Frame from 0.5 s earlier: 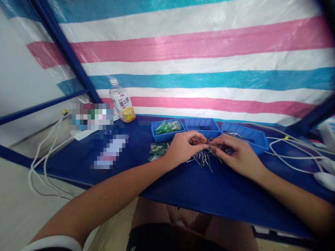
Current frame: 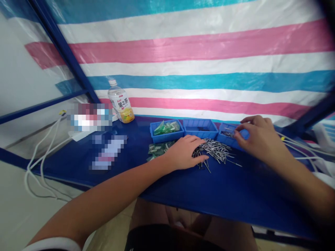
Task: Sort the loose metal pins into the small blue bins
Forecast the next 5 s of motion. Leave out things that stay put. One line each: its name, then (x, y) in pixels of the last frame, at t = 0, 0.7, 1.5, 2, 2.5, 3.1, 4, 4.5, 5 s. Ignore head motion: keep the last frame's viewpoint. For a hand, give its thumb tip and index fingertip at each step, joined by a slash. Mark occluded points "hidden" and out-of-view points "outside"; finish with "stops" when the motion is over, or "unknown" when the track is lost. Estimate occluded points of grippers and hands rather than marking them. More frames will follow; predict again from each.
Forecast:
left hand: (208, 157)/(208, 144) (197, 145)/(204, 140) (205, 145)/(209, 139) (204, 140)/(209, 137) (208, 145)/(207, 144) (205, 143)/(211, 137) (206, 144)/(199, 141) (205, 147)/(205, 144) (209, 148)/(209, 140)
right hand: (233, 131)/(235, 131) (209, 149)/(202, 148) (218, 139)/(219, 135) (213, 145)/(214, 143) (208, 149)/(211, 145) (212, 144)/(213, 143) (214, 144)/(213, 140) (209, 149)/(210, 148) (211, 149)/(213, 143)

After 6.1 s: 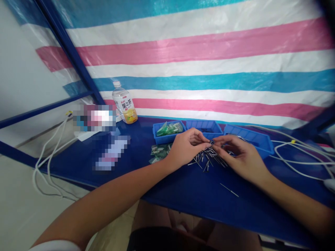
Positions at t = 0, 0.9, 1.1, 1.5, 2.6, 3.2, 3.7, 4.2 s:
thin silver metal pin: (211, 143) (229, 132) hidden hidden hidden hidden hidden hidden
left hand: (211, 146)/(205, 142) (213, 147)/(212, 140) (209, 146)/(209, 144) (194, 146)/(199, 144) (192, 146)/(198, 146) (204, 143)/(208, 139) (211, 151)/(215, 144) (214, 148)/(216, 145)
right hand: (216, 148)/(214, 142) (236, 136)/(235, 136) (241, 134)/(243, 130) (230, 139)/(228, 136) (226, 142)/(225, 139) (223, 148)/(218, 141) (218, 150)/(216, 147) (216, 152)/(216, 149)

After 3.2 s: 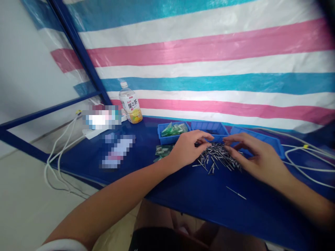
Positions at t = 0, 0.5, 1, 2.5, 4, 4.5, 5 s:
left hand: (210, 144)/(214, 141) (217, 153)/(221, 146) (220, 150)/(222, 147) (216, 150)/(219, 145) (218, 151)/(219, 142) (218, 152)/(221, 147) (211, 153)/(211, 150)
right hand: (229, 150)/(224, 142) (224, 152)/(222, 150) (222, 154)/(222, 151) (223, 153)/(218, 149) (224, 152)/(221, 146) (222, 153)/(220, 152) (221, 154)/(218, 144)

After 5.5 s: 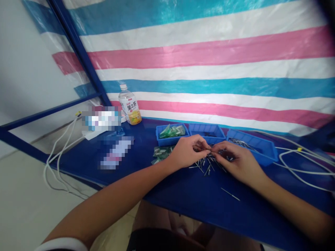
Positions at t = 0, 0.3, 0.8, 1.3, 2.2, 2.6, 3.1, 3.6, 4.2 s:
thin dark metal pin: (210, 149) (211, 132) hidden hidden hidden hidden hidden hidden hidden
left hand: (211, 154)/(208, 149) (207, 142)/(205, 135) (205, 141)/(206, 134) (204, 144)/(208, 139) (224, 156)/(220, 149) (224, 153)/(218, 150) (214, 148)/(212, 146) (209, 150)/(210, 141) (213, 150)/(217, 144)
right hand: (215, 155)/(213, 154) (220, 136)/(216, 134) (219, 190)/(228, 196) (211, 146)/(221, 154) (217, 142)/(220, 157) (218, 141)/(223, 156) (220, 146)/(221, 146) (216, 153)/(215, 152) (221, 149)/(221, 145)

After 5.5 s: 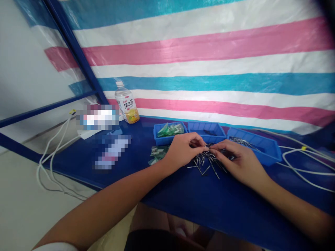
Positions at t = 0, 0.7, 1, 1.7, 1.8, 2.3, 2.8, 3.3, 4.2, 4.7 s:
thin silver metal pin: (209, 146) (239, 129) hidden hidden hidden hidden hidden hidden hidden hidden
left hand: (209, 149)/(204, 147) (210, 156)/(210, 149) (202, 155)/(205, 148) (201, 147)/(208, 144) (206, 148)/(213, 141) (210, 153)/(216, 137) (211, 153)/(214, 140) (215, 150)/(213, 135) (209, 147)/(205, 146) (211, 151)/(203, 144)
right hand: (214, 153)/(210, 152) (236, 133)/(231, 137) (228, 139)/(225, 144) (224, 141)/(220, 149) (220, 146)/(218, 148) (216, 152)/(214, 147) (214, 155)/(212, 151) (217, 154)/(211, 141) (215, 156)/(214, 155) (218, 154)/(217, 153)

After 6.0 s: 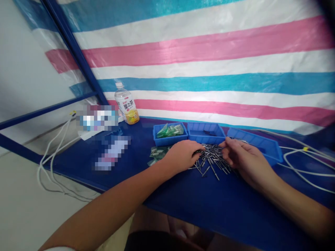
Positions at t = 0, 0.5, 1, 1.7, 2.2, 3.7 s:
left hand: (200, 154)/(206, 152) (200, 142)/(209, 140) (205, 148)/(213, 133) (207, 154)/(218, 137) (209, 153)/(219, 136) (209, 148)/(209, 146)
right hand: (226, 140)/(221, 146) (225, 141)/(219, 147) (219, 149)/(218, 150) (216, 156)/(214, 154) (216, 157)/(214, 154) (216, 153)/(215, 150)

